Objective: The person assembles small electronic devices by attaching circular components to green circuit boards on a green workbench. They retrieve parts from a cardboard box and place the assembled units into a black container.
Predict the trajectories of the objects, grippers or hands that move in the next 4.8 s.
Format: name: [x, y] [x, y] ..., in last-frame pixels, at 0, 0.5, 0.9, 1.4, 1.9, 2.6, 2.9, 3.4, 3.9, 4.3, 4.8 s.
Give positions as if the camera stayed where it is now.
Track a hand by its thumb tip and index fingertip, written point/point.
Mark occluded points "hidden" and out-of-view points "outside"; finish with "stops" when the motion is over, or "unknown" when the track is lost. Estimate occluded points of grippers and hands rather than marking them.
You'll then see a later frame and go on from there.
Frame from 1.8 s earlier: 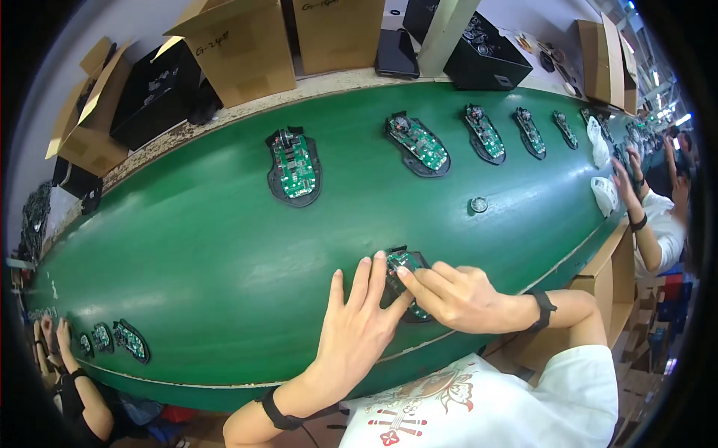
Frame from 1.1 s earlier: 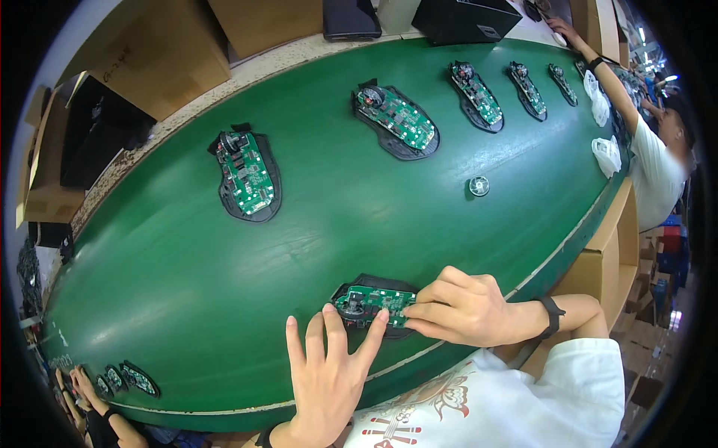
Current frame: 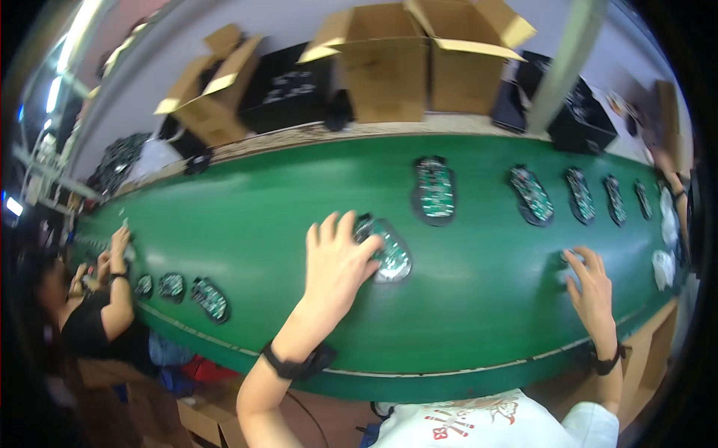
black mouse base with green circuit board: [384, 249] [352, 205] stops
black mouse base with green circuit board: [210, 300] [210, 300] [218, 298] [369, 318] [444, 313] [452, 313] [452, 313] [452, 315] [450, 313] [445, 316] [436, 320]
black mouse base with green circuit board: [171, 287] [171, 287] [171, 287] [294, 278] [303, 277] stops
small round scroll wheel: [564, 260] [548, 262] [533, 264] [485, 293] [483, 292] [445, 286] [442, 283] [444, 285] [444, 286] [434, 295] [424, 308]
left hand: [372, 265]/[376, 245] [259, 267]/[233, 228] [225, 301]/[197, 273] [367, 324]/[339, 277] [446, 319]/[436, 259] [428, 343]/[451, 311] [428, 341]/[451, 310] [425, 341]/[451, 311] [425, 342]/[449, 312] [413, 341]/[443, 315] [406, 351]/[442, 324]
right hand: [571, 279]/[568, 255] [576, 257]/[571, 241] [539, 275]/[535, 259] [489, 299]/[477, 285] [491, 297]/[484, 287] [464, 302]/[449, 291] [462, 302]/[449, 283] [456, 305]/[449, 282] [462, 312]/[450, 283] [474, 313]/[467, 290] [452, 342]/[457, 334]

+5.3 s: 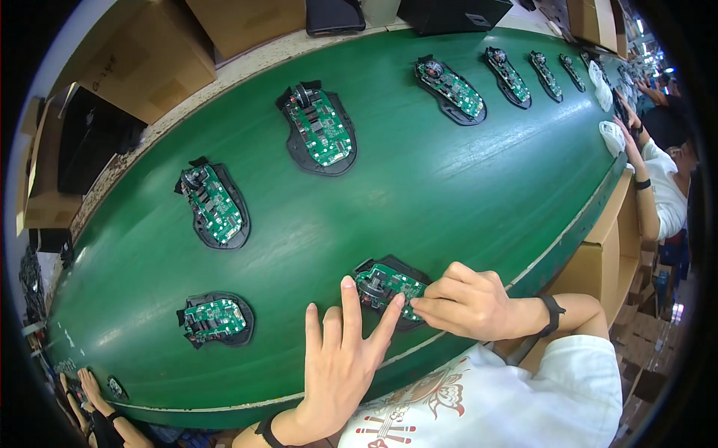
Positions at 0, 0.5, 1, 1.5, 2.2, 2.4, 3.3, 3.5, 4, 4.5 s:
black mouse base with green circuit board: [392, 291] [395, 286] [287, 318] [174, 253] [168, 225] stops
black mouse base with green circuit board: [217, 319] [217, 319] [217, 319] [217, 319] [164, 300] [202, 306] [270, 315] [290, 317] [316, 304] [321, 299]
small round scroll wheel: [371, 289] [374, 287] [258, 304] [207, 261] [155, 204] stops
small round scroll wheel: hidden hidden hidden hidden hidden hidden hidden [346, 233] [355, 250] [364, 250]
left hand: [372, 342]/[401, 297] [374, 328]/[401, 288] [301, 333]/[278, 312] [188, 264]/[176, 247] [194, 309]/[163, 288] [221, 314]/[200, 288] [296, 345]/[283, 311] [305, 338]/[308, 310] [317, 336]/[321, 306] [315, 334]/[324, 305]
right hand: [426, 309]/[423, 302] [427, 308]/[420, 297] [459, 269]/[450, 249] outside [419, 3]/outside [413, 7]/[418, 7] [396, 23]/[386, 26] [346, 246]/[335, 220] [367, 272]/[345, 241] [376, 256]/[355, 235]

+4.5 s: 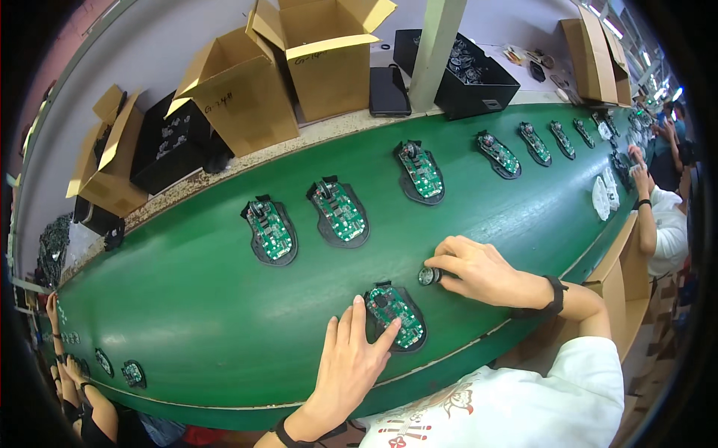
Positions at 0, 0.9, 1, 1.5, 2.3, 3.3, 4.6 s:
small round scroll wheel: [435, 273] [377, 294] [377, 293] [378, 294] [377, 294] [382, 297] [374, 312]
left hand: [382, 353]/[399, 320] [382, 349]/[398, 317] [381, 348]/[398, 317] [379, 349]/[397, 319] [368, 358]/[376, 309] [368, 358]/[391, 311] [368, 369]/[395, 330]
right hand: [444, 280]/[429, 261] [410, 308]/[373, 285] [406, 307]/[373, 281] [405, 307]/[379, 290] [410, 312]/[384, 286] [444, 308]/[424, 286] [411, 349]/[411, 341]

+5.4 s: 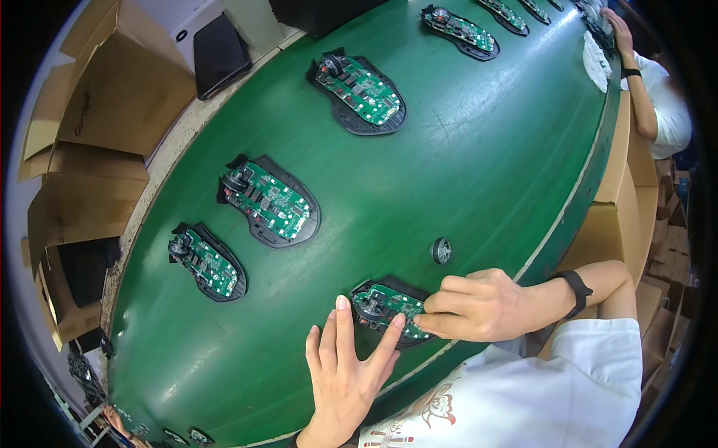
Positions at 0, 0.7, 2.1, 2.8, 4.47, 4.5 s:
black mouse base with green circuit board: [390, 311] [321, 339] [166, 288] stops
black mouse base with green circuit board: [200, 436] [200, 436] [205, 407] [311, 359] [326, 331] [326, 331]
small round scroll wheel: [370, 310] [291, 327] [148, 274] stops
small round scroll wheel: [441, 250] [441, 250] [372, 296] [337, 345] [288, 345] [287, 345]
left hand: [386, 355]/[401, 318] [318, 359]/[312, 343] [212, 387]/[184, 390] [345, 339]/[294, 311] [330, 353]/[325, 335] [330, 354]/[325, 335]
right hand: [435, 323]/[427, 316] outside [396, 286]/[365, 280] [356, 329]/[325, 314] [334, 336]/[293, 331] [332, 336]/[292, 331]

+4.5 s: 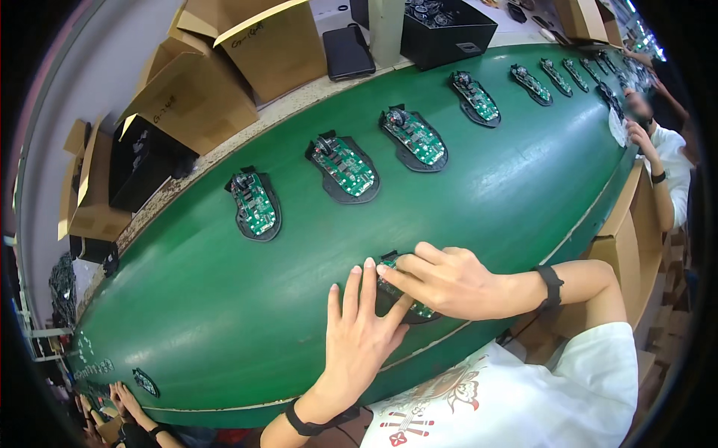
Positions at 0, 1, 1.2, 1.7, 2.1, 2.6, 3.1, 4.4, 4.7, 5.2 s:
black mouse base with green circuit board: [407, 289] [394, 270] [396, 270] [405, 263] [397, 265] [395, 254] [293, 256] hidden hidden hidden
small round scroll wheel: [387, 269] [384, 304] [383, 304] [377, 311] [380, 312] [380, 304] [296, 298] hidden hidden hidden
left hand: [396, 326]/[407, 290] [386, 354]/[408, 308] [387, 352]/[408, 307] [388, 357]/[409, 312] [388, 360]/[409, 313] [388, 357]/[410, 308] [316, 334]/[311, 309] unknown
right hand: [417, 289]/[389, 264] [438, 321]/[433, 312] [441, 324]/[433, 316] [438, 324]/[433, 309] [435, 320]/[435, 314] [443, 314]/[437, 303] [456, 289]/[448, 278] [498, 345]/[502, 345] [551, 373]/[552, 375] [554, 427]/[551, 429]

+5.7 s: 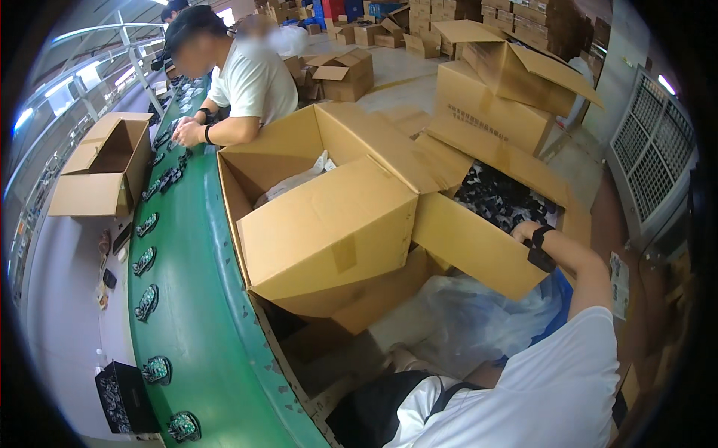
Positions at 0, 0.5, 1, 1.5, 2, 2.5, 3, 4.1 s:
right hand: [513, 254]/[516, 248] [507, 239]/[508, 219] [523, 196]/[527, 175] [507, 187]/[501, 176] [473, 158]/[474, 160] [452, 127]/[455, 120] [450, 187]/[449, 168] [492, 189]/[500, 176]

